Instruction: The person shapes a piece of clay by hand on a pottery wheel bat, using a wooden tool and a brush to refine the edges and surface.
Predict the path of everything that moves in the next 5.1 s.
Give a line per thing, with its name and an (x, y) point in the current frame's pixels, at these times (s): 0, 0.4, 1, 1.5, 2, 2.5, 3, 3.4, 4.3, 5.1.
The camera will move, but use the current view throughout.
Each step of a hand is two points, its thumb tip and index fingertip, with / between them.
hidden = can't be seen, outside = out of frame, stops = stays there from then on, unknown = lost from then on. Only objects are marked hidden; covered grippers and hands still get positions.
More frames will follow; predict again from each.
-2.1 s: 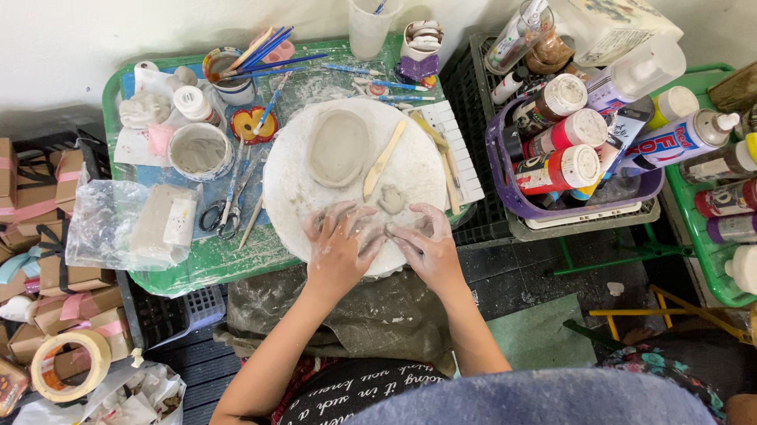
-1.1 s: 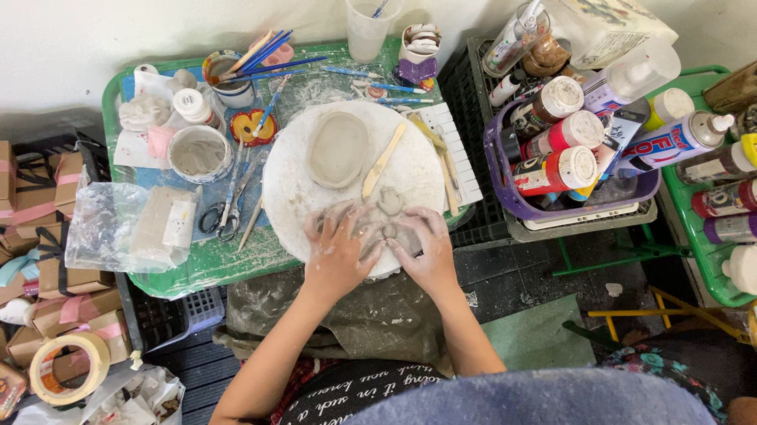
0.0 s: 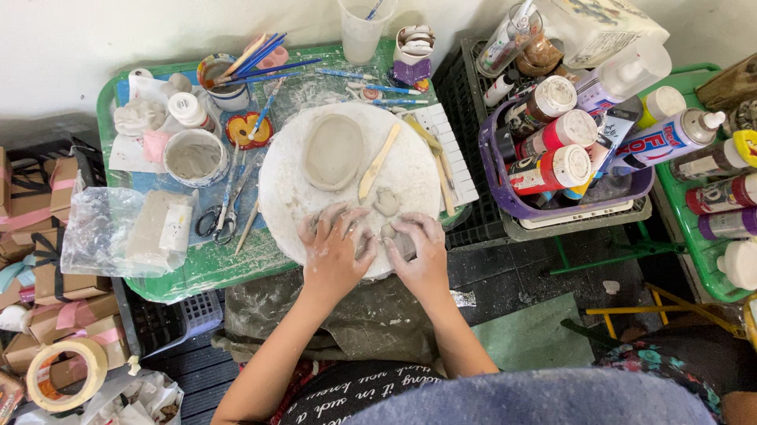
small gray clay ball: (388, 230) (402, 221) (403, 206) (403, 209) (402, 211) (401, 212) stops
left hand: (371, 239)/(363, 237) (384, 248)/(377, 236) (403, 258)/(390, 225) (404, 261)/(387, 215) (404, 261)/(390, 214) (402, 260)/(385, 213) (400, 262)/(382, 213) (397, 261)/(390, 216) stops
right hand: (387, 242)/(397, 226) (404, 231)/(411, 214) (404, 215)/(411, 202) (405, 220)/(414, 206) (410, 222)/(413, 204) (408, 222)/(405, 205) (408, 225)/(397, 211) (407, 227)/(406, 214) (405, 227)/(404, 213) (405, 227)/(400, 209)

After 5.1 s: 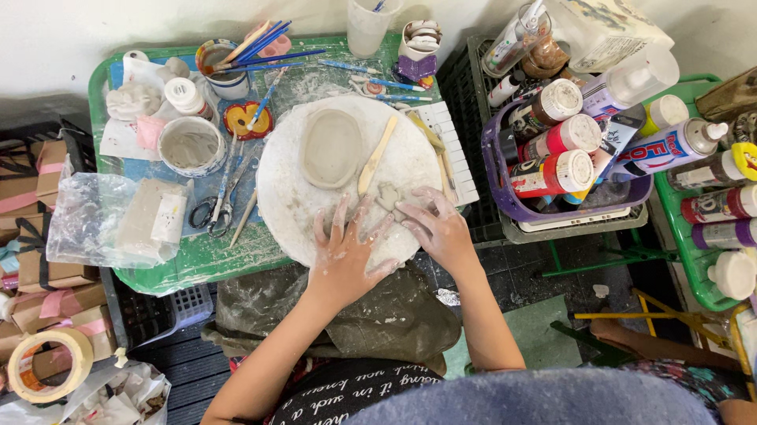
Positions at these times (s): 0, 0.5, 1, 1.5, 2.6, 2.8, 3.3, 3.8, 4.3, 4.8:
small gray clay ball: (399, 214) (395, 214) (342, 221) (332, 225) (334, 226) (341, 228) (378, 224) (402, 213) stops
gray clay lump: hidden hidden (329, 238) (316, 239) (312, 240) (314, 241) (322, 240) (329, 250) (344, 252) (369, 249)
left hand: (393, 263)/(388, 217) (391, 261)/(373, 213) (343, 234)/(337, 211) (327, 243)/(332, 215) (330, 234)/(328, 221) (331, 232)/(327, 218) (339, 241)/(330, 217) (347, 250)/(343, 231) (362, 251)/(360, 238) (371, 261)/(382, 241)
right hand: (404, 225)/(401, 207) (405, 225)/(395, 211) (357, 236)/(352, 217) (345, 237)/(344, 222) (346, 234)/(345, 223) (352, 226)/(351, 220) (382, 228)/(382, 218) (411, 230)/(413, 226) (404, 237)/(420, 234) (381, 253)/(396, 229)

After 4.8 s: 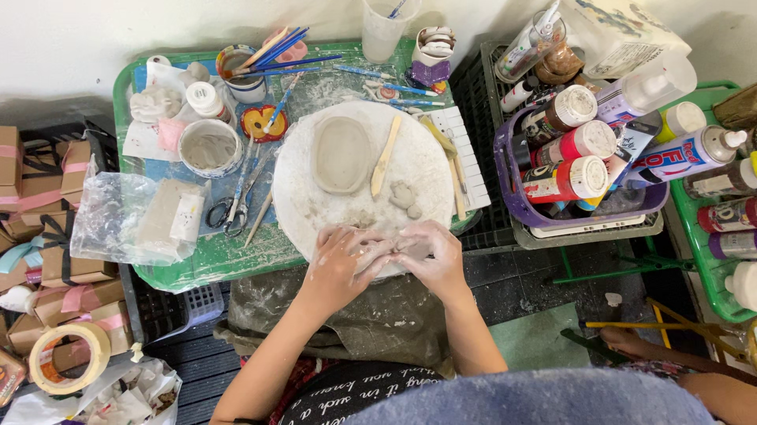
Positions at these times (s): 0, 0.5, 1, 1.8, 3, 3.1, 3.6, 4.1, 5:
gray clay lump: (380, 250) (384, 248) (386, 249) (392, 247) (332, 237) (333, 237) (339, 235) (345, 243) (343, 247)
thin blue paintbrush: hidden hidden hidden hidden hidden hidden (434, 10) (482, 170) (472, 200)
left hand: (381, 262)/(393, 242) (384, 255)/(384, 247) (383, 253)/(384, 242) (390, 247)/(388, 241) (342, 240)/(335, 219) (349, 244)/(346, 217) (356, 241)/(359, 226) (361, 242)/(354, 237) (360, 248)/(354, 237)
right hand: (391, 254)/(406, 231) (396, 253)/(392, 240) (395, 250)/(396, 240) (400, 248)/(403, 240) (370, 172)/(353, 159) (394, 62)/(395, 56) outside (547, 166)/(535, 162) (519, 181)/(505, 180)

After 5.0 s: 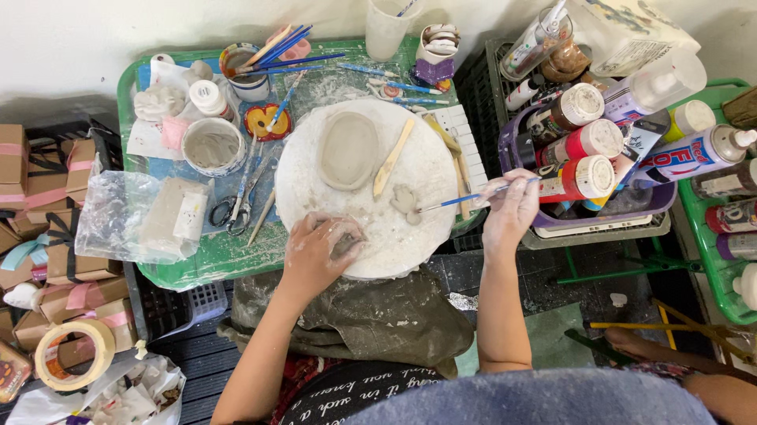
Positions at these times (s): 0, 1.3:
thin blue paintbrush: (473, 196) (452, 195)
left hand: (360, 245)/(354, 235) (410, 240)/(396, 218)
right hand: (520, 177)/(507, 176) (496, 191)/(485, 184)

